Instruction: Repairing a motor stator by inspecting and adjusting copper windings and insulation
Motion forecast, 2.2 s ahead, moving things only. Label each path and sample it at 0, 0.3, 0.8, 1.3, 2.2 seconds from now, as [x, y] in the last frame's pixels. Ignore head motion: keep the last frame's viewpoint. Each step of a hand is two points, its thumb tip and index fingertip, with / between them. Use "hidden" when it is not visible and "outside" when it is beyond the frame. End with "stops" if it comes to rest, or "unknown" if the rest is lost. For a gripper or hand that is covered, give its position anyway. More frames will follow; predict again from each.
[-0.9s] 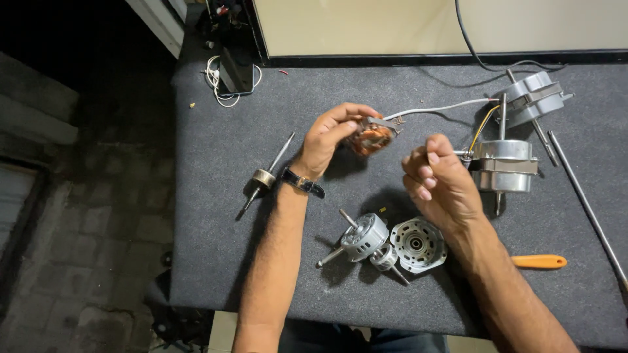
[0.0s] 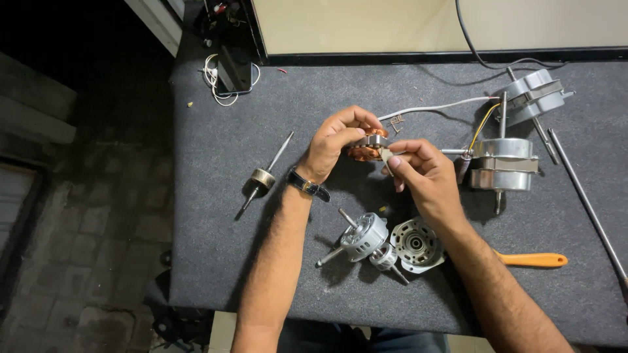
left hand: [367, 135]/[385, 126] [369, 136]/[385, 129] [370, 135]/[382, 126] [362, 132]/[372, 112] [372, 138]/[383, 123]

